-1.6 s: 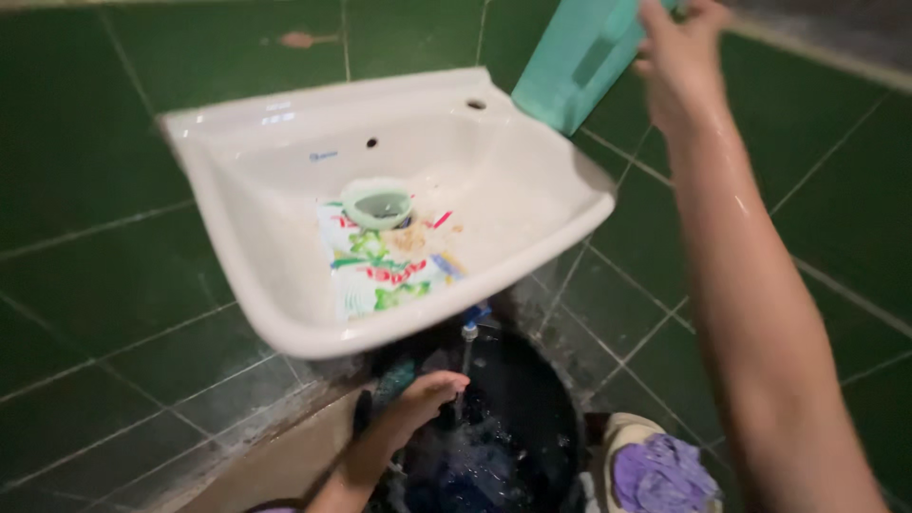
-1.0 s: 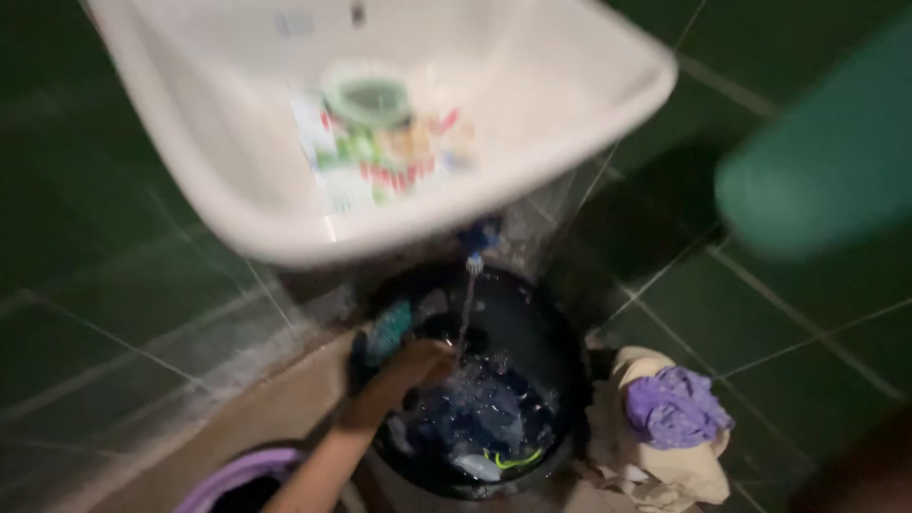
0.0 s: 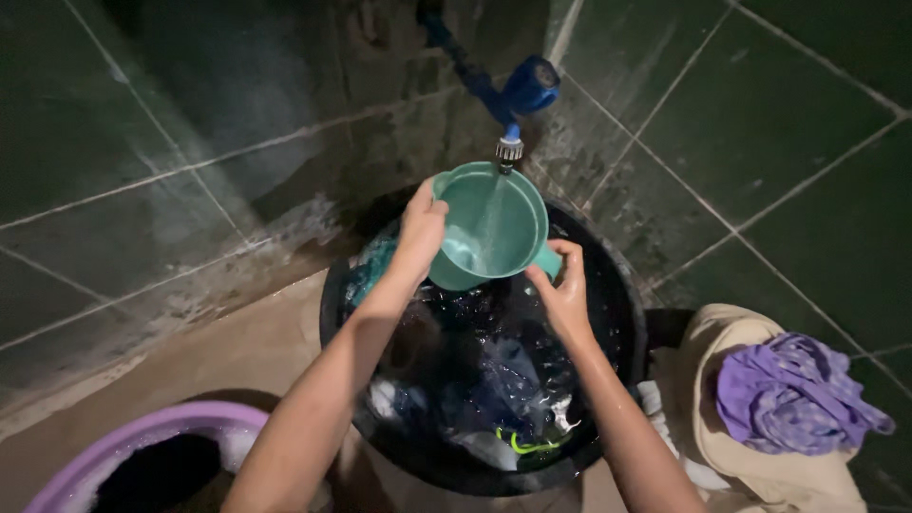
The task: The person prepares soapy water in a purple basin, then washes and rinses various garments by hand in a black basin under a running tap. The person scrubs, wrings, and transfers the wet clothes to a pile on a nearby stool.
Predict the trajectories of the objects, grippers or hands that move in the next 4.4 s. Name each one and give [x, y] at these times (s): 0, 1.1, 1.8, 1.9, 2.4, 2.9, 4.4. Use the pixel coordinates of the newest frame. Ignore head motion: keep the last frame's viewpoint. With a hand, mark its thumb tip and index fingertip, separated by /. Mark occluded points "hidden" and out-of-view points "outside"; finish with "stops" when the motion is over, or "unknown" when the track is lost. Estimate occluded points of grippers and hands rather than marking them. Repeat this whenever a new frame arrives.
green plastic pitcher: [487, 228] [513, 238] [475, 256] [486, 244] [445, 295] [443, 280] [589, 404]
left hand: [440, 207]/[448, 180] [421, 212]/[419, 205] [368, 247]/[380, 243] [362, 252]/[373, 250] [316, 311]/[320, 314] [318, 322]/[323, 323] [490, 404]/[495, 357]
right hand: [526, 267]/[543, 248] [503, 248]/[555, 203] [493, 219]/[526, 203] [492, 216]/[525, 205] [349, 316]/[351, 296] [333, 292]/[340, 279] [497, 374]/[506, 329]

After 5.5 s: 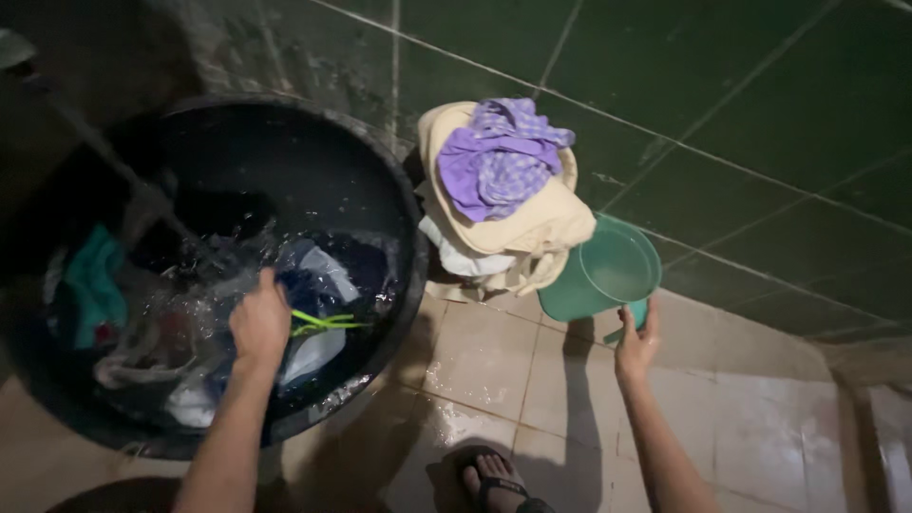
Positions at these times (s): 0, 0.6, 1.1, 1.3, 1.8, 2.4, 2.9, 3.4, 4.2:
green plastic pitcher: [601, 271] [549, 269] stops
blue garment with neon drawstring: [306, 306] [236, 271] [239, 287] [246, 281] [186, 267] [243, 282] [250, 272] [224, 216] [256, 263]
left hand: [280, 286]/[270, 278] [165, 227]/[147, 197] [222, 315]/[208, 292] [227, 316]/[218, 301] [18, 264]/[48, 230] [248, 309]/[223, 278] [249, 333]/[198, 292] [152, 214]/[129, 183] [236, 253]/[252, 248]
right hand: [628, 311]/[646, 297] [307, 316]/[306, 270] [265, 288]/[250, 271] [271, 280]/[266, 257] [247, 166]/[224, 161] [255, 309]/[230, 276] [258, 272]/[250, 240] [300, 208]/[282, 216] [216, 244]/[223, 239]

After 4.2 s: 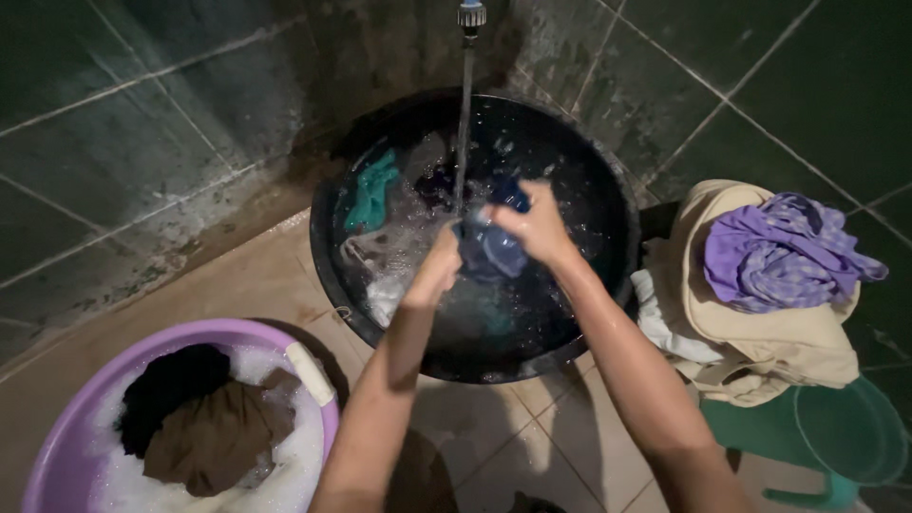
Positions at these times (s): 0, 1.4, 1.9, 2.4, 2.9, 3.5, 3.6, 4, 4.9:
blue garment with neon drawstring: [492, 239] [771, 412] hidden hidden hidden hidden hidden hidden hidden
navy garment with light blue trim: [534, 306] [534, 306] [479, 264] [500, 231] [488, 239] [465, 274] [460, 268] [476, 215] [460, 252]
left hand: [470, 221]/[481, 223] [508, 243]/[503, 239] [458, 313]/[450, 268] [465, 218]/[452, 222] [457, 212]/[444, 209] [439, 262]/[439, 253] [433, 251]/[436, 240] [399, 184]/[429, 170] [422, 237]/[423, 226]
right hand: [490, 212]/[492, 211] [874, 380]/[877, 380] [477, 263]/[485, 239] [508, 204]/[505, 202] [535, 197]/[541, 198] [482, 283]/[484, 273] [493, 260]/[493, 248] [587, 174]/[564, 152] [501, 250]/[482, 229]

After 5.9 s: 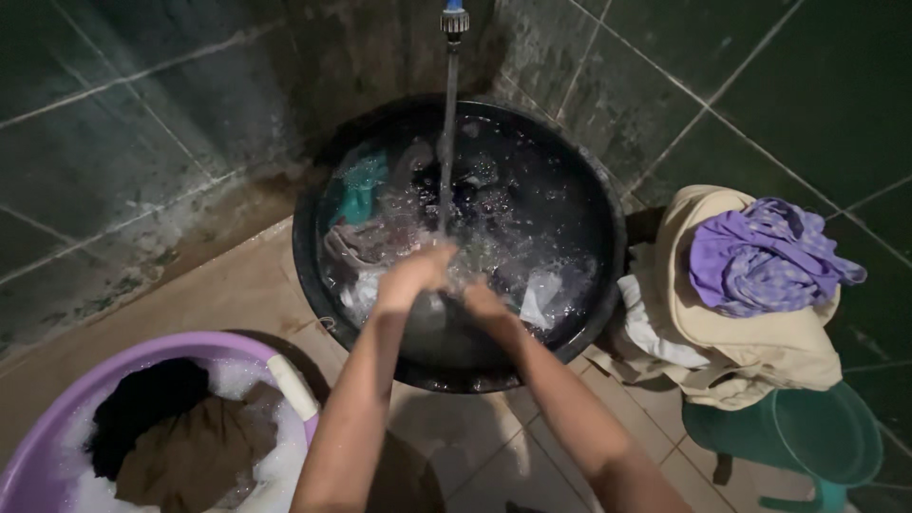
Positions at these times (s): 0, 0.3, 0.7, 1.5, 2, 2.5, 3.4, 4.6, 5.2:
navy garment with light blue trim: [456, 296] [480, 250] [517, 230] [511, 246] [588, 383] [803, 429] [786, 426] stops
gray and white garment: [542, 296] [542, 296] [542, 296] [542, 296] [542, 296] [542, 296] [506, 284] [537, 219] [523, 315]
left hand: [447, 285]/[456, 249] [467, 299]/[457, 241] [497, 244]/[493, 203] [495, 265]/[505, 226] [581, 357]/[603, 354] [625, 336]/[636, 335] [460, 317]/[458, 279] [503, 215]/[509, 204] [521, 285]/[522, 285]
right hand: [462, 297]/[449, 279] [492, 227]/[494, 202] [594, 228]/[587, 225] [485, 227]/[497, 244] [574, 377]/[585, 380] [858, 417]/[858, 415] [507, 295]/[513, 268] [567, 196]/[557, 199] [510, 332]/[524, 317]

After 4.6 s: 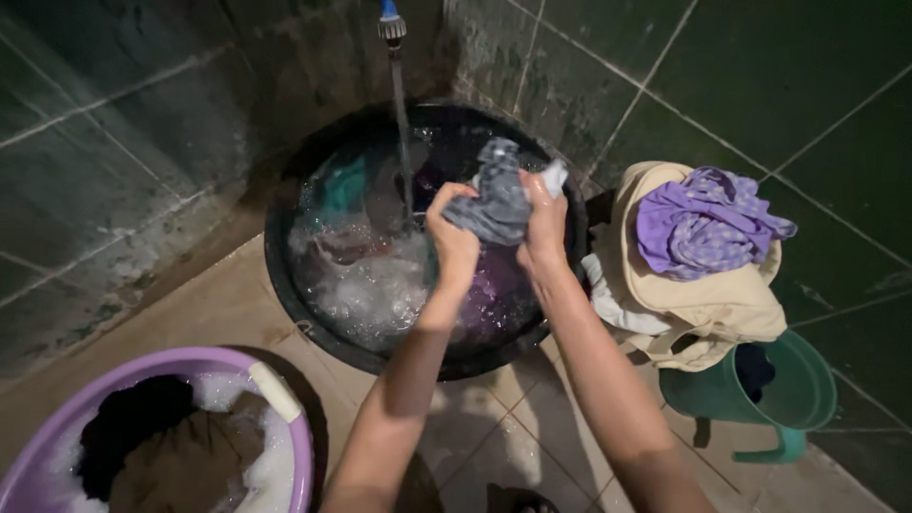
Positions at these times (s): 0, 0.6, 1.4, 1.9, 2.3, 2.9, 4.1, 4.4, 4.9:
gray and white garment: [499, 200] [497, 295] [764, 363] [792, 381] [792, 381] [792, 381] [792, 381] [792, 381] hidden
purple and yellow garment: [492, 292] [492, 292] [492, 292] [497, 291] [477, 279] [517, 267] [533, 356] [675, 346] [823, 364]
left hand: [471, 202]/[476, 192] [499, 271]/[501, 272] [567, 269]/[574, 259] [437, 312]/[430, 296] [466, 307]/[441, 246] [484, 281]/[497, 214] [523, 341]/[535, 344] [603, 307]/[608, 312] [531, 249]/[528, 251]
right hand: [530, 178]/[522, 182] [487, 313]/[500, 297] [750, 359]/[778, 368] [482, 318]/[473, 297] [476, 270]/[480, 246] [589, 227]/[582, 227] [474, 402]/[483, 395] [696, 350]/[661, 341] [782, 360]/[789, 365]

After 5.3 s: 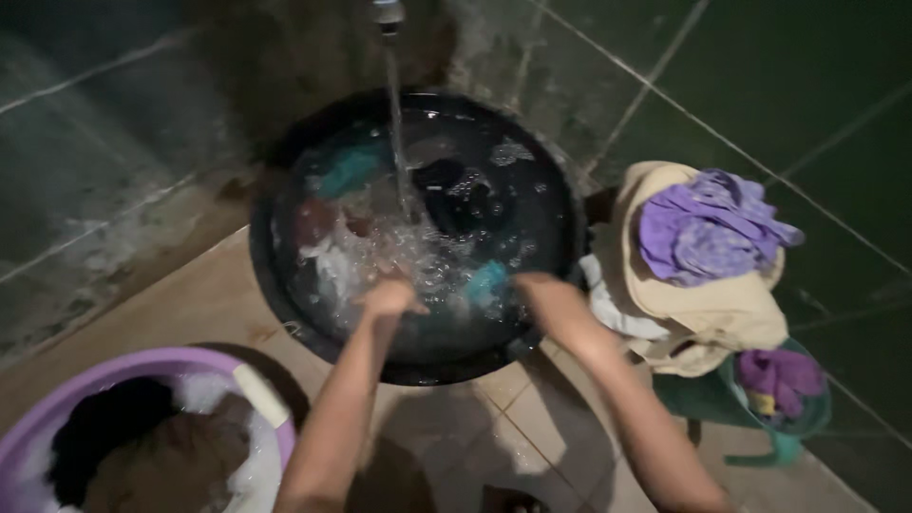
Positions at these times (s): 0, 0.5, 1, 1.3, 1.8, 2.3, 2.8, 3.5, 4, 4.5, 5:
black garment: hidden [443, 293] [467, 138] [500, 187] [503, 215] [504, 282] [784, 400] [774, 391] stops
black garment: [459, 197] [459, 197] [459, 197] [459, 197] [459, 197] [459, 197] [459, 197] [459, 197] [472, 243] [480, 211] [477, 222]
left hand: [419, 294]/[406, 282] [402, 279]/[396, 264] [481, 246]/[404, 184] [458, 191]/[447, 171] [495, 193]/[507, 184] [501, 291]/[510, 288] [599, 422]/[643, 382] [449, 291]/[444, 257] [436, 308]/[422, 242] [443, 186]/[449, 152] [458, 205]/[464, 202]
right hand: [536, 300]/[529, 276] [445, 268]/[450, 254] [530, 84]/[522, 91] [641, 164]/[624, 171] [543, 172]/[509, 178] [497, 302]/[509, 307] [867, 400]/[841, 416] [496, 266]/[494, 243] [464, 232]/[475, 201] [531, 213]/[512, 220] [510, 185]/[496, 189]

